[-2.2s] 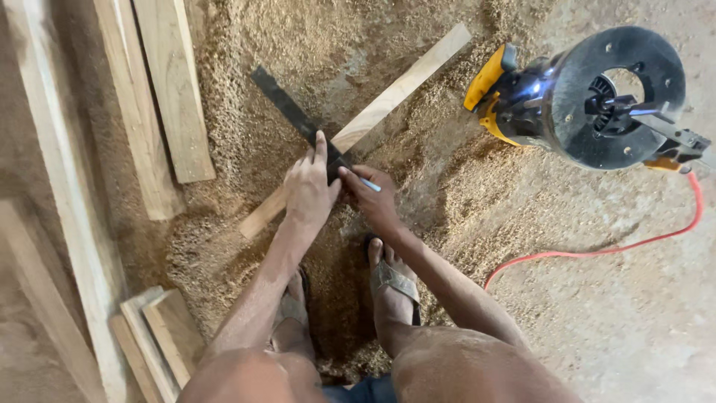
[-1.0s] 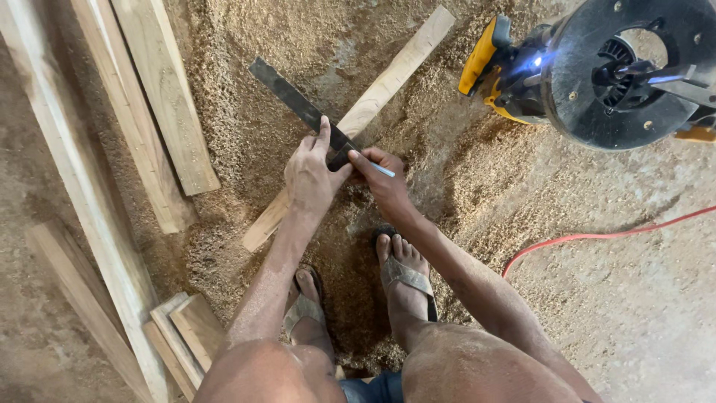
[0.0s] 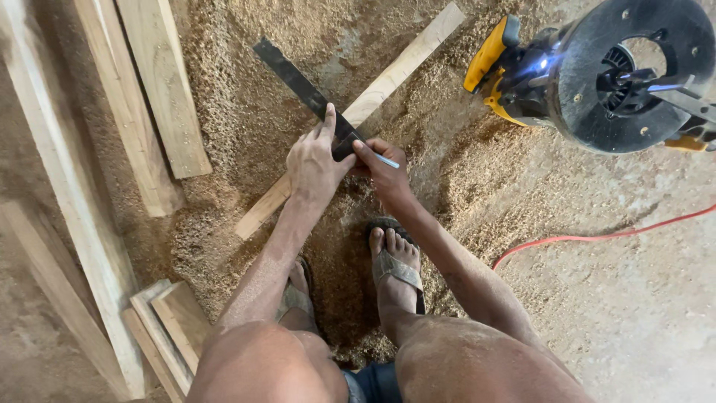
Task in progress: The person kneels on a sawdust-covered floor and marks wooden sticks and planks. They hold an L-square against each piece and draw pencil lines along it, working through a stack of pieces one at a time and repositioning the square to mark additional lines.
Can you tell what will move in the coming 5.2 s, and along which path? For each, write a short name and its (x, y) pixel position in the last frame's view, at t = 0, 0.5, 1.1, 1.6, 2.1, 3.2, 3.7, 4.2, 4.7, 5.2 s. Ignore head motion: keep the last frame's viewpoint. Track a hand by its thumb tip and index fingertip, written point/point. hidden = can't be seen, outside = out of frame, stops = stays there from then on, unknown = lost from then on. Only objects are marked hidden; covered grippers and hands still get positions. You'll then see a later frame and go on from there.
black metal L-square: (313, 100) (314, 101) (313, 101) (314, 100) (316, 101) (315, 95) (319, 97) (340, 93) (367, 119) (314, 127)
light green pencil: (384, 159) (383, 160) (382, 160) (404, 145) (379, 122) (378, 118) (413, 152) (402, 150) (425, 172) (375, 175)
pale wooden stick: (350, 120) (350, 120) (350, 120) (350, 120) (350, 120) (350, 120) (350, 120) (350, 120) (324, 150) (308, 164)
left hand: (353, 161)/(325, 102) (353, 162)/(325, 104) (351, 161)/(324, 105) (360, 159)/(325, 105) (359, 158)/(326, 104) (358, 155)/(330, 101) (365, 157)/(330, 103) (360, 158)/(315, 106) (296, 191)/(284, 170) (341, 193)/(295, 134)
right hand: (359, 143)/(354, 154) (359, 144)/(356, 155) (358, 144)/(354, 157) (396, 135)/(385, 131) (360, 119)/(359, 115) (358, 114)/(357, 112) (391, 141)/(387, 140) (379, 137)/(375, 144) (401, 157)/(395, 167) (351, 162)/(345, 170)

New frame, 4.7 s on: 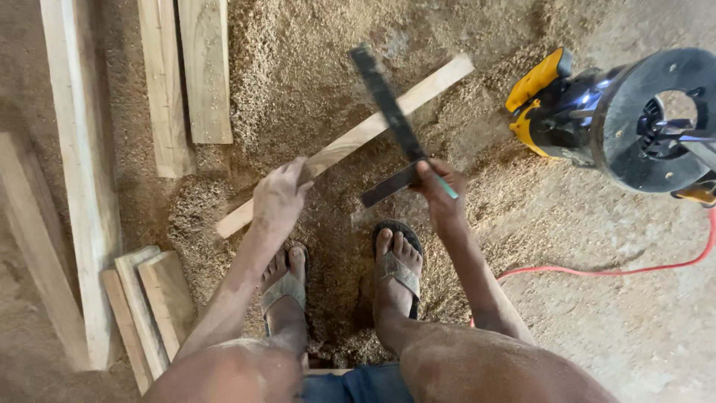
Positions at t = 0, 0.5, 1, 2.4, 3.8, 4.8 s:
black metal L-square: (397, 123) (345, 120) (338, 109) (335, 102) stops
light green pencil: (443, 184) (394, 179) (390, 171) (385, 162) (399, 139) (399, 137)
left hand: (309, 180)/(301, 157) (359, 189)/(328, 123) (364, 174)/(345, 111) (363, 163)/(346, 107) stops
right hand: (423, 166)/(415, 174) (374, 162)/(365, 168) (369, 153)/(360, 157) (364, 147)/(356, 156) (383, 132)/(378, 122) (381, 132)/(377, 124)

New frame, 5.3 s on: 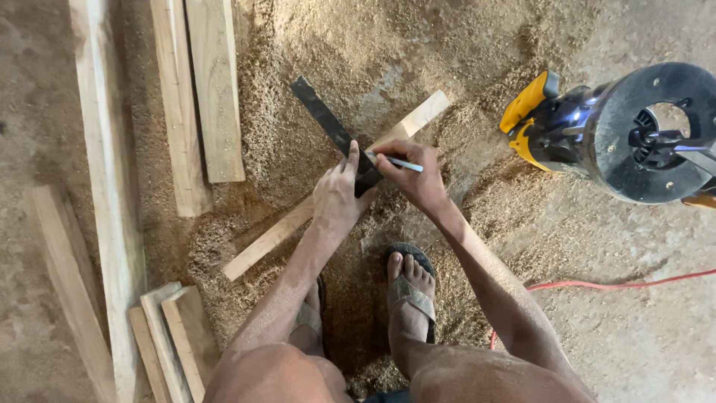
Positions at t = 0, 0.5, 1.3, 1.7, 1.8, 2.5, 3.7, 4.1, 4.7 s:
black metal L-square: (339, 135) (337, 136) (334, 139) (321, 151) (320, 163) (347, 139) stops
light green pencil: (397, 162) (410, 182) (414, 195) (371, 208) (368, 222) (399, 198) (432, 198) (402, 162) (413, 179)
left hand: (372, 192)/(349, 138) (372, 191)/(349, 138) (366, 193)/(343, 142) (347, 211)/(330, 155) (342, 221)/(326, 166) (372, 201)/(355, 142) (371, 192)/(355, 140) (374, 191)/(357, 139) (377, 191)/(358, 139)
right hand: (379, 159)/(374, 150) (391, 181)/(389, 175) (393, 175)/(389, 173) (347, 193)/(346, 199) (344, 206)/(344, 209) (375, 182)/(369, 192) (416, 177)/(399, 172) (383, 161)/(381, 154) (401, 172)/(394, 177)

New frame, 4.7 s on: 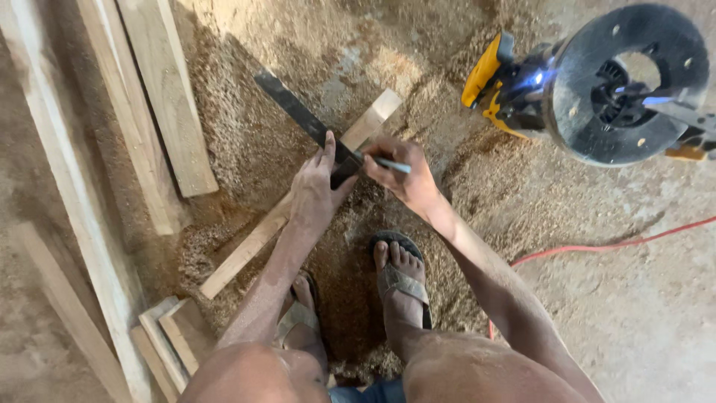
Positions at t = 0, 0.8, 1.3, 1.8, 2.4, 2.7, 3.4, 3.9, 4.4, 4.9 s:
black metal L-square: (313, 128) (314, 125) (313, 128) (309, 130) (322, 128) (333, 107) stops
light green pencil: (385, 162) (376, 153) (429, 154) (375, 186) (381, 183) (391, 165) (388, 167) (389, 165) (393, 162) (402, 166)
left hand: (354, 179)/(325, 128) (354, 178)/(325, 129) (353, 177)/(325, 128) (344, 184)/(319, 131) (331, 204)/(325, 140) (350, 181)/(344, 107) (367, 159)/(346, 103) stops
right hand: (371, 157)/(366, 163) (358, 151)/(357, 149) (443, 148)/(417, 164) (355, 174)/(355, 171) (357, 171)/(361, 172) (370, 155)/(372, 157) (368, 151)/(367, 138) (370, 149)/(369, 137) (375, 147)/(372, 135) (397, 147)/(390, 130)

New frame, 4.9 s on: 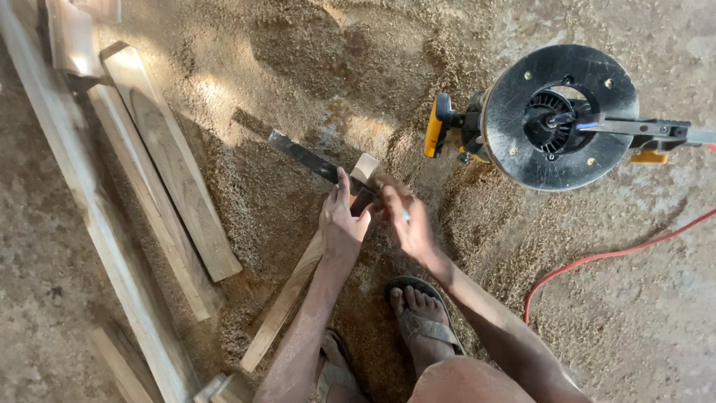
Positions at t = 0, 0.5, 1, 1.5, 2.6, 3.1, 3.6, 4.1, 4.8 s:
black metal L-square: (327, 170) (328, 170) (326, 171) (326, 171) (326, 171) (326, 171) (323, 169) (416, 171) (325, 140)
light green pencil: (402, 210) (393, 206) (391, 206) (399, 182) (393, 182) (412, 187) (384, 209) (479, 232) hidden
pale wooden stick: (310, 262) (310, 262) (310, 262) (310, 262) (310, 262) (310, 262) (310, 261) (310, 259) outside
left hand: (369, 207)/(337, 166) (369, 208)/(338, 167) (368, 209)/(337, 168) (373, 208)/(336, 170) (373, 206)/(338, 172) (374, 208)/(337, 171) (368, 213)/(327, 173) (303, 283)/(292, 281) outside
right hand: (392, 195)/(382, 181) (378, 198)/(376, 185) (374, 199)/(369, 189) (384, 177)/(376, 170) (377, 189)/(372, 187) (410, 184)/(389, 182) (366, 206)/(364, 193) (450, 209)/(450, 209) (381, 226)/(380, 220)

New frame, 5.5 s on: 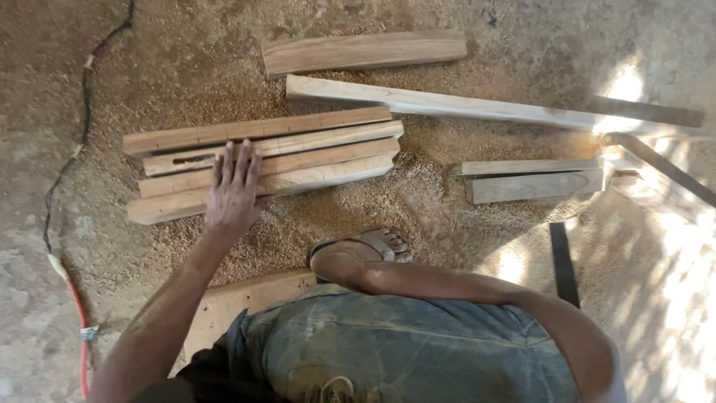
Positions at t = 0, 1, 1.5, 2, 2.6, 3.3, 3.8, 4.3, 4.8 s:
black metal L-square: (566, 282) (533, 379) outside (493, 399) outside (466, 247) (477, 231) stops
light green pencil: hidden hidden outside outside outside (437, 282) (452, 262) stops
pale wooden stick: (266, 190) (376, 177) stops
wide wooden plank: (537, 186) (537, 186) (537, 193) (546, 204) (547, 280) (504, 306) stops
left hand: (274, 198)/(256, 150) (484, 215)/(502, 185) (485, 202)/(500, 179) (480, 217)/(498, 196) (481, 253)/(493, 240) (445, 262)/(487, 230) (435, 239)/(473, 234) (438, 243)/(475, 234) (436, 236)/(473, 217)
right hand: (497, 349)/(496, 347) outside outside outside outside (444, 268)/(438, 260) (466, 245)/(458, 238) stops

